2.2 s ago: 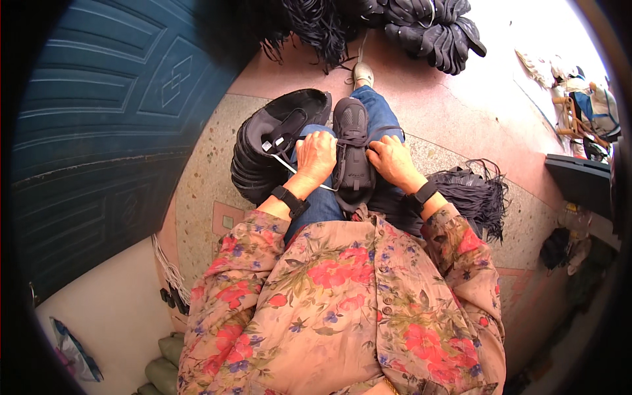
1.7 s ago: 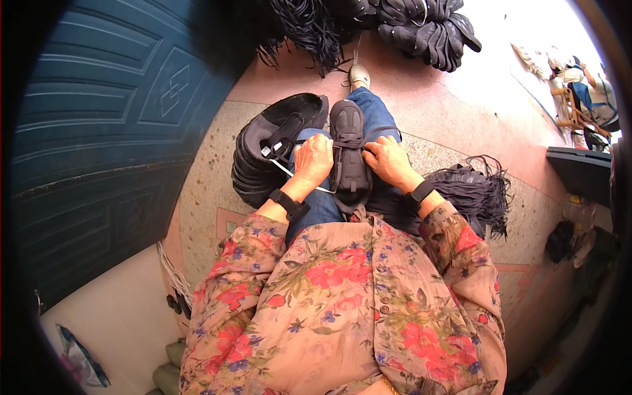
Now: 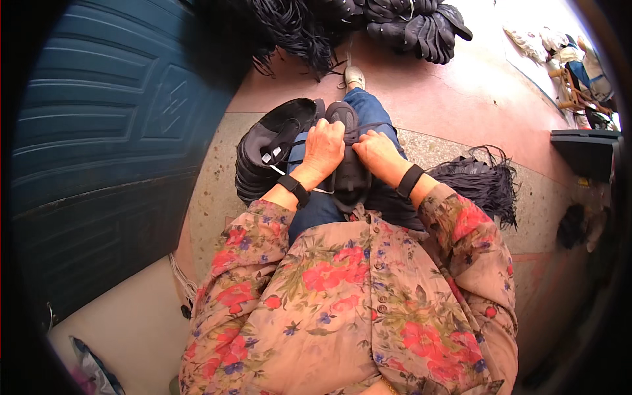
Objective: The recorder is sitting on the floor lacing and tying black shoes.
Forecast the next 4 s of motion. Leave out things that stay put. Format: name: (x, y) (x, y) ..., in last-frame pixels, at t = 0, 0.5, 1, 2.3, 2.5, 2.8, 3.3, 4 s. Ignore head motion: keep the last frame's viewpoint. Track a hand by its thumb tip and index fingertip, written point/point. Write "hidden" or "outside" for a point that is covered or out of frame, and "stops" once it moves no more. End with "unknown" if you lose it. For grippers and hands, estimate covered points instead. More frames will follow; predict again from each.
black shoelace: (349, 143) (378, 142) (346, 140) (360, 134) (339, 144) (348, 146) stops
left hand: (341, 139)/(340, 135) (361, 134)/(359, 126) (328, 141)/(331, 136) (344, 117)/(349, 124) (155, 117)/(152, 132) (207, 119)/(202, 126) (332, 153)/(335, 156) (325, 156)/(323, 157)
right hand: (361, 155)/(360, 153) (602, 106)/(582, 103) (374, 144)/(370, 140) unknown

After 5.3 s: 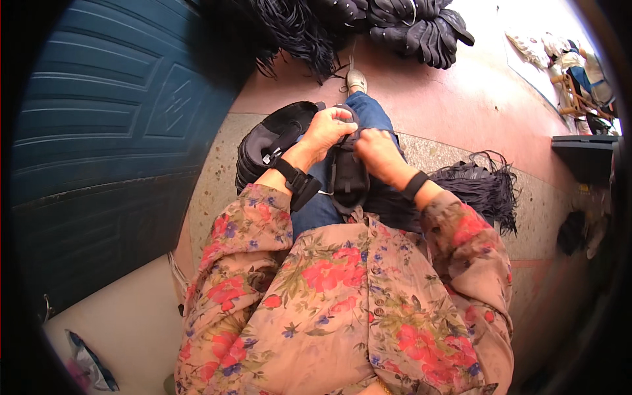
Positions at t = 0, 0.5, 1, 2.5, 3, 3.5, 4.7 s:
black shoelace: (350, 141) (361, 153) (361, 159) (344, 145) (340, 149) (361, 155) (351, 142)
left hand: (356, 127)/(351, 118) (331, 144)/(335, 135) (352, 154)/(358, 147) (327, 158)/(325, 158) (303, 146)/(304, 144) (344, 161)/(344, 159) (347, 161)/(345, 163)

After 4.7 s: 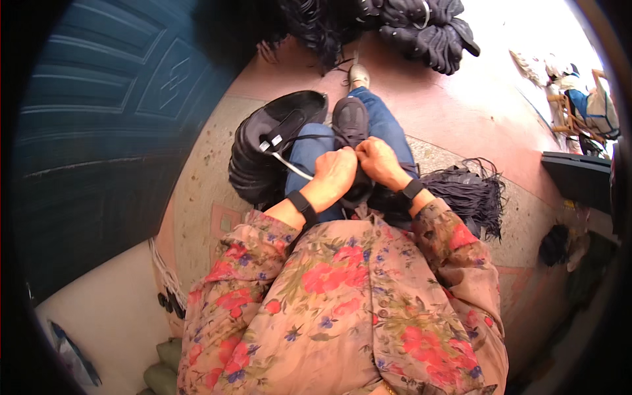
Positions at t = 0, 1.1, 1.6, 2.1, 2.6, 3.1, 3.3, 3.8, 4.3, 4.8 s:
left hand: (345, 160)/(342, 161) (351, 154)/(347, 162) (360, 145)/(359, 148) (354, 150)/(346, 146) (341, 154)/(342, 162) (337, 157)/(332, 156) (339, 156)/(333, 155) (343, 156)/(341, 153) (351, 156)/(348, 149) (345, 149)/(345, 144)
right hand: (355, 154)/(356, 157) (353, 160)/(350, 152) (363, 151)/(359, 146) (353, 151)/(357, 151) (352, 154)/(348, 150) (369, 141)/(364, 145) (370, 143)/(364, 143) (355, 146)/(351, 148) (361, 115)/(360, 111) (360, 162)/(362, 154)

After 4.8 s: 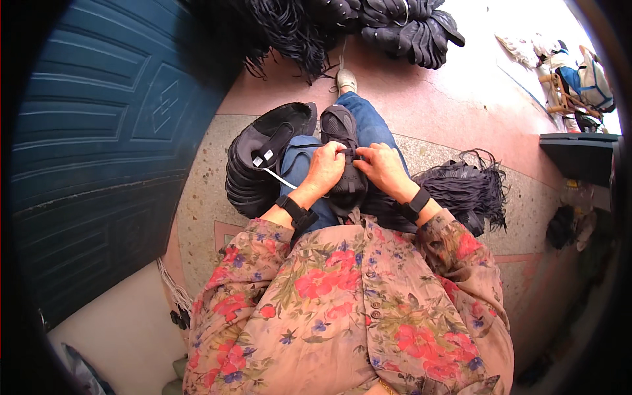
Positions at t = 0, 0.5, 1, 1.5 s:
black shoelace: (347, 151) (343, 154) (343, 154) (332, 154)
left hand: (341, 153)/(341, 148) (276, 139)/(278, 135) (213, 142)/(221, 141) (320, 157)/(321, 161)
right hand: (358, 165)/(360, 156) (452, 141)/(448, 144) (475, 158)/(471, 155) (353, 156)/(346, 150)

